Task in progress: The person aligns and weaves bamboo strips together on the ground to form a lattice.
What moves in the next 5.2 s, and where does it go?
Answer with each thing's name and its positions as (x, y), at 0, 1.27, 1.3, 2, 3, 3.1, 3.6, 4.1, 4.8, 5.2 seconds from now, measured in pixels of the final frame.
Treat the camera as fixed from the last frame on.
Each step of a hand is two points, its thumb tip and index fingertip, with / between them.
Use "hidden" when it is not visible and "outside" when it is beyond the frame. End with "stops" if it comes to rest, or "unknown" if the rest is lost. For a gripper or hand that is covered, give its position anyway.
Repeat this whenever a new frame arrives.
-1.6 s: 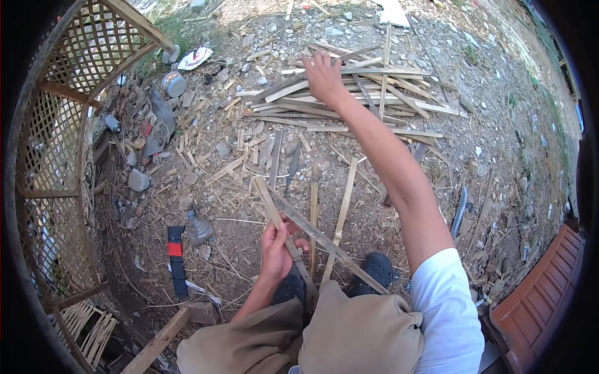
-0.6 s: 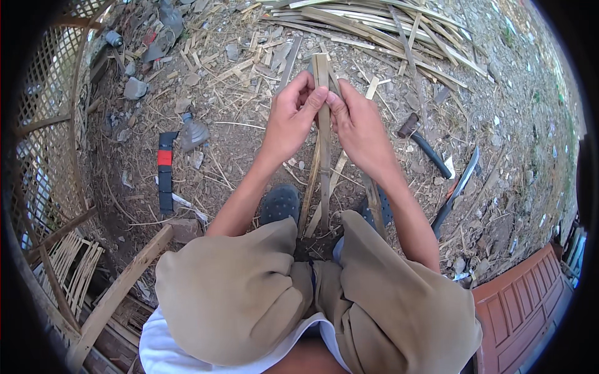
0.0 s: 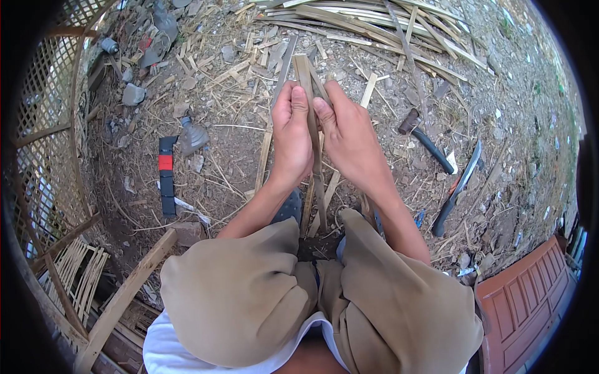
light tan bamboo strip: (314, 142) (322, 165) (322, 166) (316, 170) (298, 163) (297, 164) (302, 161) (326, 146) (203, 110) (198, 113)
weathered brown bamboo strip: (346, 145) (347, 154) (346, 155) (352, 157) (387, 153) (410, 146) (457, 142) (457, 142) (454, 140) (341, 131)
left hand: (294, 90)/(311, 87) (307, 100)/(321, 107) (309, 102)/(323, 109) (306, 103)/(320, 114) (281, 101)/(292, 120) (284, 105)/(289, 122) (288, 100)/(290, 114) (337, 133)/(340, 115) (227, 78)/(216, 61) (332, 84)/(349, 93)
right hand: (316, 102)/(324, 105) (328, 120)/(332, 123) (330, 122)/(334, 125) (333, 123)/(337, 122) (372, 118)/(377, 122) (400, 113)/(404, 114) (317, 174)/(322, 162) (326, 167)/(326, 153) (448, 142)/(452, 137) (365, 199)/(368, 188)

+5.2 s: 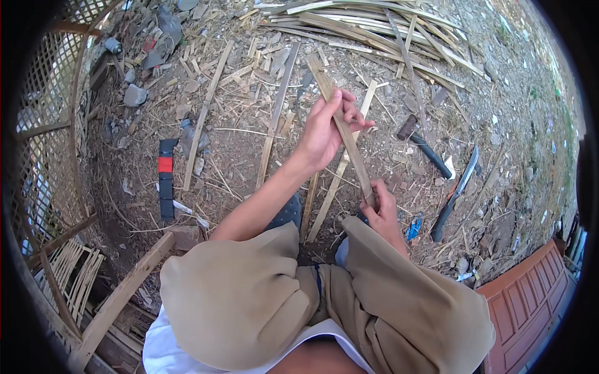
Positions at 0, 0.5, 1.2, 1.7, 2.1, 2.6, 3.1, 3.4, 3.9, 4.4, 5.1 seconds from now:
weathered brown bamboo strip: (346, 134) (373, 172) (352, 175) (359, 181) (356, 182) (360, 181) (357, 182) (358, 182) (366, 184) (362, 180) (369, 179)
left hand: (336, 90)/(352, 99) (354, 136)/(367, 137) (351, 152)/(362, 157) (359, 158)/(361, 172) (356, 156)/(363, 169) (368, 160)/(367, 177) (362, 162)/(367, 172) (364, 163)/(367, 171) (377, 168)/(375, 187) (370, 168)/(372, 170) (375, 158)/(375, 185)
right hand: (365, 203)/(368, 192) (339, 107)/(351, 113) (343, 134)/(352, 143) (360, 153)/(360, 142) (350, 133)/(357, 153) (362, 146)/(369, 145) (357, 132)/(366, 155) (358, 135)/(362, 157) (378, 157)/(382, 151) (362, 148)/(368, 161) (372, 153)/(383, 151)

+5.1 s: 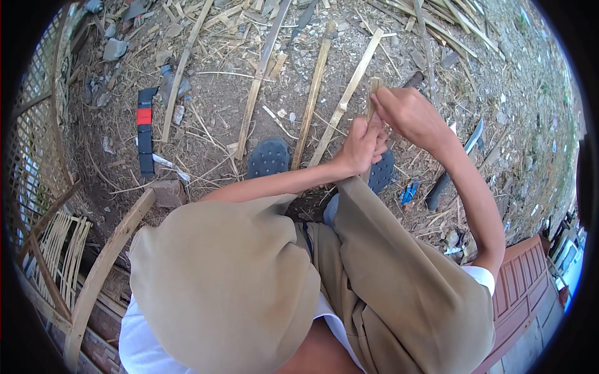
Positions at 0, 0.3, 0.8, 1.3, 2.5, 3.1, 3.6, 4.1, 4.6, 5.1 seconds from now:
weathered brown bamboo strip: (372, 131) (368, 131) (438, 161) (424, 172) (450, 154) stops
grey and tan bamboo strip: (258, 73) (258, 73) (258, 73) (259, 70) (325, 105) (334, 125) (336, 121) (298, 107) (275, 94) (297, 74)
pale yellow bamboo strip: (343, 105) (343, 105) (343, 105) (343, 105) (348, 102) (360, 119) (360, 114) (309, 101) (334, 88) (350, 80)
dark metal blade: (304, 19) (304, 19) (304, 19) (304, 19) (304, 19) (274, 18) (187, 139) (177, 145) stops
left hand: (378, 109)/(374, 140) (381, 115)/(377, 142) (345, 131)/(341, 128) (265, 77)/(255, 69) (320, 119)/(317, 108) (268, 56)/(273, 38) (188, 174)/(185, 160) (302, 95)/(306, 83) (283, 84)/(286, 69) (311, 63)/(315, 49)
right hand: (375, 102)/(387, 103) (372, 107)/(387, 107) (459, 124)/(467, 134) (445, 139)/(448, 142) (337, 108)/(339, 101) (349, 112)/(352, 109) (345, 110)/(346, 105) (296, 122)/(295, 102) (332, 92)/(345, 88) (351, 75)/(358, 71)

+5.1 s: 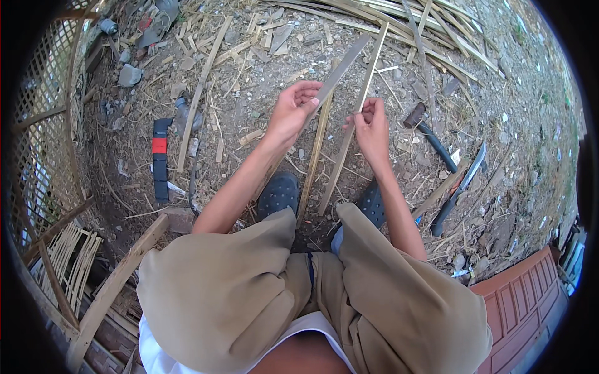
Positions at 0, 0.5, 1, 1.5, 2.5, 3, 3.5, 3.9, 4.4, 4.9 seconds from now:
light tan bamboo strip: (198, 91) (198, 91) (198, 91) (198, 91) (198, 91) (198, 91) (198, 92) (197, 84) (290, 120) (298, 132)
grey and tan bamboo strip: (306, 112) (305, 109) (321, 109) (321, 99) (339, 147) (354, 147) (359, 134) (347, 142) (339, 143) (336, 145)
pale yellow bamboo strip: (356, 117) (377, 122) (347, 111) (340, 107) (360, 135) (373, 133) (376, 138) (360, 147) (351, 143) (347, 147)
left hand: (319, 101)/(323, 87) (314, 77)/(315, 64) (352, 93)/(340, 82) (350, 77)/(342, 75) (364, 129)/(362, 128) (373, 135)/(381, 136) (219, 67)/(212, 56) (206, 72)/(198, 63) (298, 122)/(290, 115) (301, 133)/(302, 129)
right hand: (357, 111)/(364, 107) (387, 118)/(387, 107) (350, 115)/(351, 105) (340, 113)/(341, 104) (355, 103)/(350, 107) (357, 103)/(359, 112) (365, 107)/(370, 117) (352, 114)/(359, 122) (344, 112)/(347, 119) (340, 115)/(341, 119)

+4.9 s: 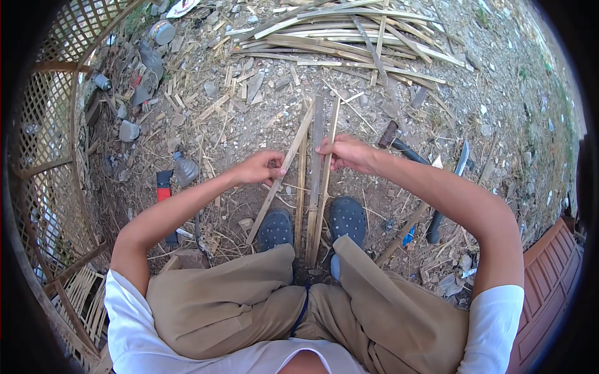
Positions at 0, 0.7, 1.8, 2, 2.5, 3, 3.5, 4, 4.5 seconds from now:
light tan bamboo strip: (282, 172) (272, 172) (255, 176) (247, 157) (273, 166) (283, 174) (291, 177) (290, 174) (272, 180)
grey and tan bamboo strip: (316, 178) (314, 176) (318, 183) (321, 181) (347, 175) (318, 173) (307, 177) (310, 180) (318, 181)
pale yellow bamboo strip: (327, 178) (323, 177) (326, 185) (326, 185) (355, 175) (326, 173) (314, 177) (319, 180) (326, 180)
golden brown bamboo strip: (301, 182) (301, 182) (301, 182) (301, 182) (301, 182) (301, 182) (301, 182) (301, 185) (286, 184)
left hand: (285, 172)/(286, 167) (275, 167)/(272, 163) (257, 164)/(255, 162) (250, 141)/(247, 136) (266, 79)/(283, 80) (280, 156)/(284, 152) (302, 162)/(294, 159) (306, 168)/(294, 159) (289, 168)/(276, 160)
right hand: (315, 150)/(317, 153) (315, 149)/(316, 150) (323, 149)/(322, 148) (323, 151)/(321, 148) (362, 138)/(359, 134) (322, 136)/(326, 128) (310, 153)/(318, 139) (312, 154)/(319, 145) (321, 154)/(329, 144)

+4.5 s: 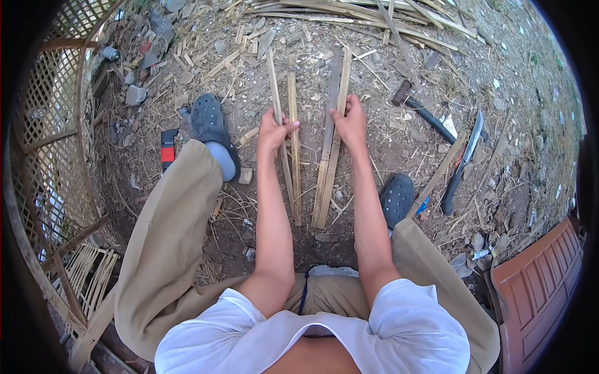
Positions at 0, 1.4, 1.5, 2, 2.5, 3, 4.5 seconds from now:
light tan bamboo strip: (281, 133) (276, 134) (275, 133) (277, 135) (274, 135) (273, 134) (249, 68)
grey and tan bamboo strip: (328, 138) (334, 149) (327, 151) (320, 153) (317, 158) (329, 154) (315, 161)
pale yellow bamboo strip: (337, 138) (353, 133) (346, 133) (339, 134) (335, 135) (341, 134) (386, 97)
golden brown bamboo strip: (295, 140) (290, 147) (290, 148) (294, 150) (291, 148) (291, 144) (283, 164)
left hand: (298, 124)/(285, 116) (292, 120)/(279, 116) (290, 123)/(277, 117) (292, 128)/(280, 123) (287, 123)/(275, 119) (286, 126)/(275, 120) outside
right hand: (333, 110)/(341, 102) (337, 111)/(348, 101) (330, 113)/(340, 103) (325, 116)/(335, 110) (321, 120)/(331, 114) (330, 118)/(340, 112) (394, 20)/(389, 26)

